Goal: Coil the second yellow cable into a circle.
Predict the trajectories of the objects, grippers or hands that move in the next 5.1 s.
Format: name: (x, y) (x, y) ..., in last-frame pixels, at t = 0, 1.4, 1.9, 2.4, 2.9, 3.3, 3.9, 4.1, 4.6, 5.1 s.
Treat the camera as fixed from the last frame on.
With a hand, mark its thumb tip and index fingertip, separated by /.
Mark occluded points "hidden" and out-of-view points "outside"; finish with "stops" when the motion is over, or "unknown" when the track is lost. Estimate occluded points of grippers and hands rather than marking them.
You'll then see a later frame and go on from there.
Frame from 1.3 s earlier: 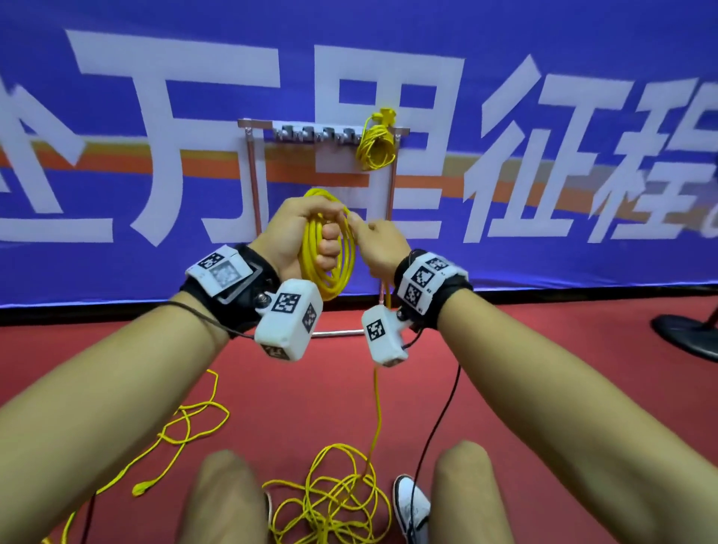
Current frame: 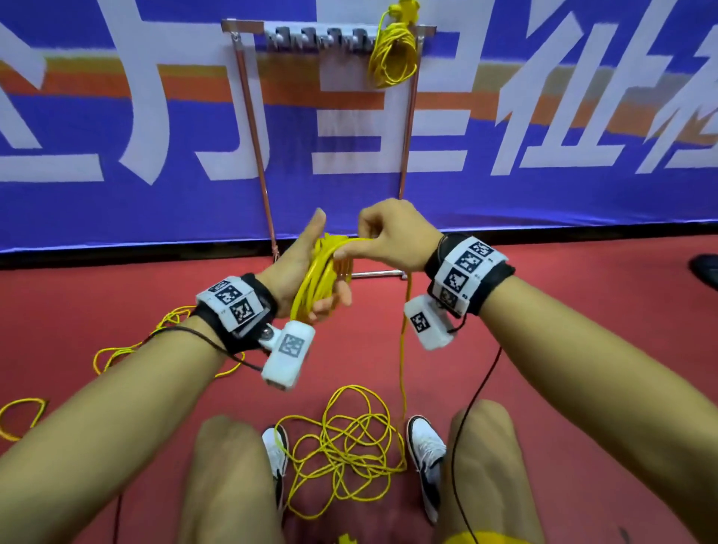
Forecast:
yellow extension cable: (323, 275) (311, 313) (346, 344) (350, 339) (357, 333) (357, 335) (339, 313) (325, 311) (304, 311) (347, 328)
left hand: (340, 214)/(364, 280) (345, 312)/(339, 308) (348, 339)/(351, 340) (351, 322)/(356, 329) (356, 317)/(360, 321) (353, 328)/(352, 325) (329, 299)/(329, 300) (314, 299)/(311, 301) (308, 296)/(302, 300) (362, 316)/(352, 325)
right hand: (334, 251)/(372, 246) (334, 333)/(331, 334) (344, 332)/(346, 312) (349, 322)/(353, 329) (353, 320)/(360, 320) (354, 320)/(362, 324) (374, 312)/(369, 348) (376, 330)/(380, 360) (349, 361)/(349, 365) (342, 333)/(368, 331)

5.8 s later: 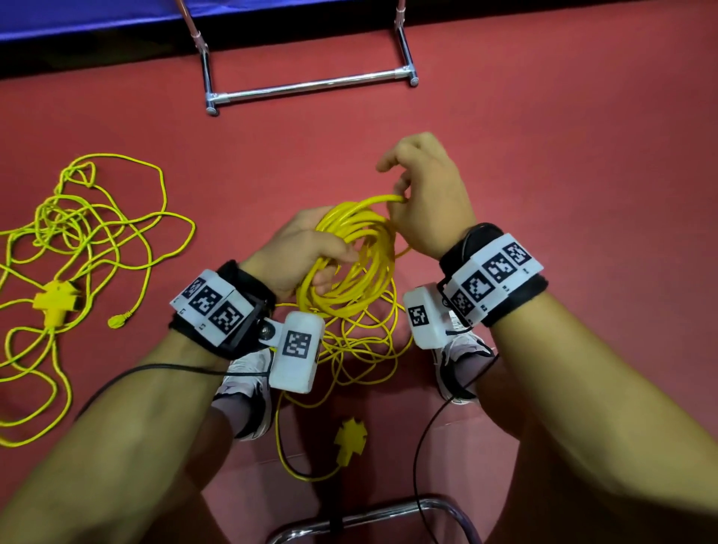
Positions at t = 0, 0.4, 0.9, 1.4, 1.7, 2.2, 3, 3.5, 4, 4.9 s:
yellow extension cable: (350, 256) (324, 208) (255, 183) (311, 213) (334, 252) (335, 250) (305, 215) (330, 217) (264, 166) (319, 240)
left hand: (357, 258)/(359, 243) (290, 192)/(306, 181) (233, 155)/(230, 164) (330, 225)/(321, 193) (352, 195)/(352, 223) (345, 251)/(343, 229) (308, 182)/(301, 190) (282, 155)/(324, 169) (193, 131)/(219, 146) (350, 216)/(335, 230)
right hand: (404, 201)/(382, 177) (389, 202)/(412, 221) (363, 272)/(359, 249) (309, 257)/(341, 244) (325, 243)/(364, 220) (336, 216)/(354, 207) (363, 190)/(406, 208) (375, 166)/(403, 207) (368, 280)/(378, 289) (309, 256)/(353, 237)

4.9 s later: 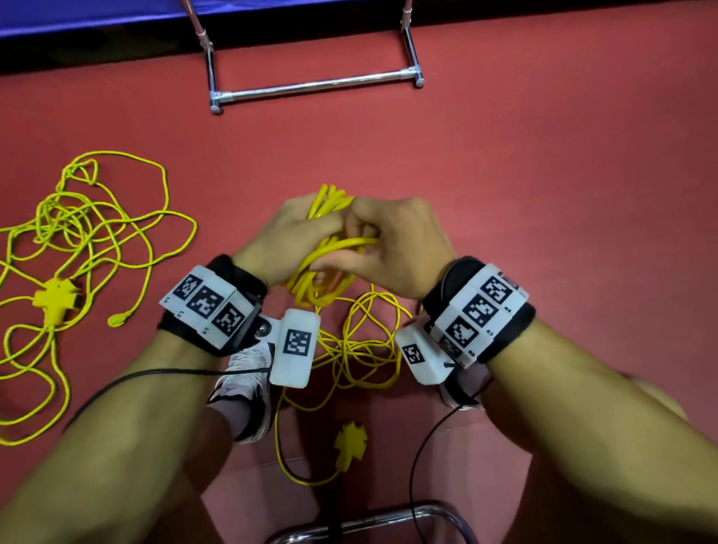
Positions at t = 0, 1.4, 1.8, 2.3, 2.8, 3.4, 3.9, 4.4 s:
yellow extension cable: (323, 245) (287, 173) (228, 167) (312, 219) (343, 256) (351, 263) (313, 167) (247, 168)
left hand: (356, 220)/(339, 233) (269, 150)/(267, 148) (256, 144)/(225, 141) (345, 224)/(331, 208) (383, 260)/(376, 235) (352, 272)/(367, 248) unknown
right hand: (314, 261)/(358, 242) (364, 272)/(366, 260) (340, 292)/(346, 285) (323, 248)/(329, 237) (354, 223)/(358, 187) (424, 181)/(414, 152) (375, 227)/(394, 245) (367, 266)/(381, 276)

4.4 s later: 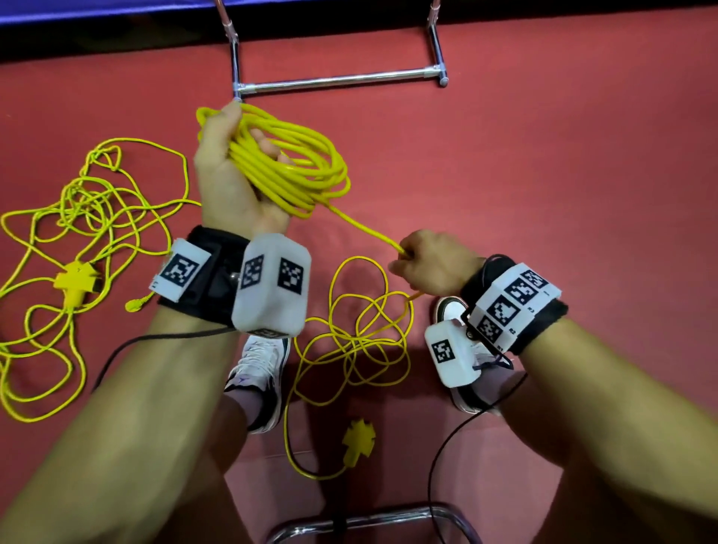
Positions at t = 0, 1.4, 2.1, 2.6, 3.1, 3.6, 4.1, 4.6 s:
yellow extension cable: (280, 159) (370, 244) (387, 234) (287, 161) (315, 155) (368, 242) (384, 249) (362, 174)
left hand: (244, 109)/(253, 129) (411, 254)/(404, 232) (370, 239)/(384, 221) (287, 127)/(281, 135) (362, 180)/(323, 154) (415, 186)/(386, 223) (382, 261)/(389, 239) (322, 168)/(327, 154)
right hand: (391, 264)/(405, 274) (411, 207)/(406, 188) (431, 198)/(443, 205) (375, 294)/(384, 294) (375, 271)/(367, 270) (427, 199)/(414, 167) (451, 166)/(451, 141) (416, 215)/(432, 227)

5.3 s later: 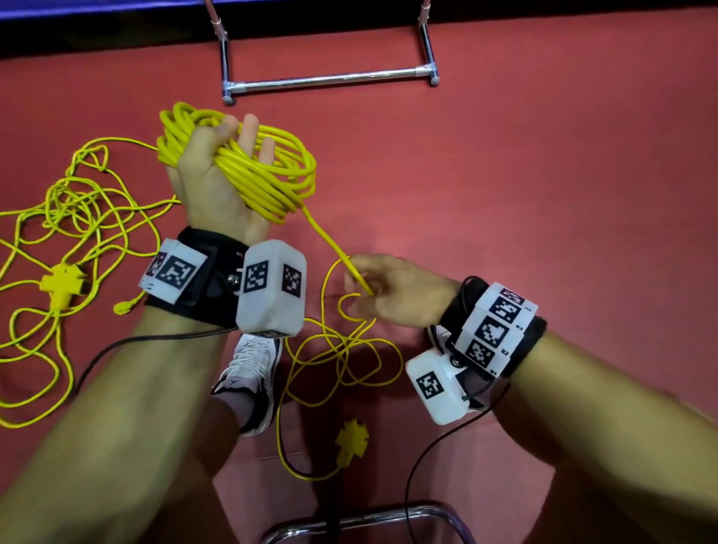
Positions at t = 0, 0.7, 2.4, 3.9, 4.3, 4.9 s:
yellow extension cable: (241, 162) (329, 193) (329, 172) (364, 267) (371, 220) (279, 163)
left hand: (232, 126)/(226, 121) (357, 205)/(332, 166) (291, 161)/(288, 165) (375, 274)/(370, 263) (343, 209)/(352, 206) (256, 127)/(256, 139)
right hand: (351, 307)/(351, 295) (366, 242)/(350, 235) (386, 233)/(400, 241) (422, 183)/(399, 148) (423, 186)/(424, 190) (356, 279)/(352, 262)

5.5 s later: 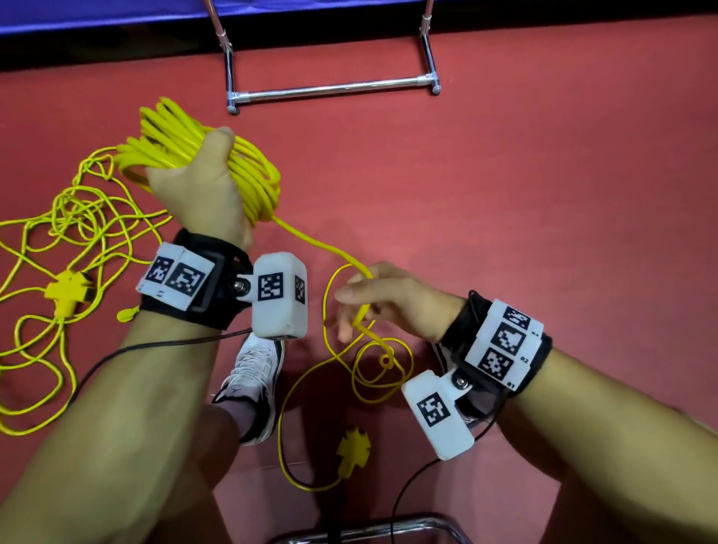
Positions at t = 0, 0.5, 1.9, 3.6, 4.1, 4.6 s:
yellow extension cable: (204, 159) (326, 230) (316, 171) (377, 277) (374, 245) (371, 214)
left hand: (228, 130)/(200, 148) (344, 234)/(328, 225) (275, 141)/(283, 147) (370, 278)/(371, 250) unknown
right hand: (330, 304)/(353, 318) (387, 183)/(399, 205) (385, 269)/(397, 281) (406, 203)/(416, 192) unknown

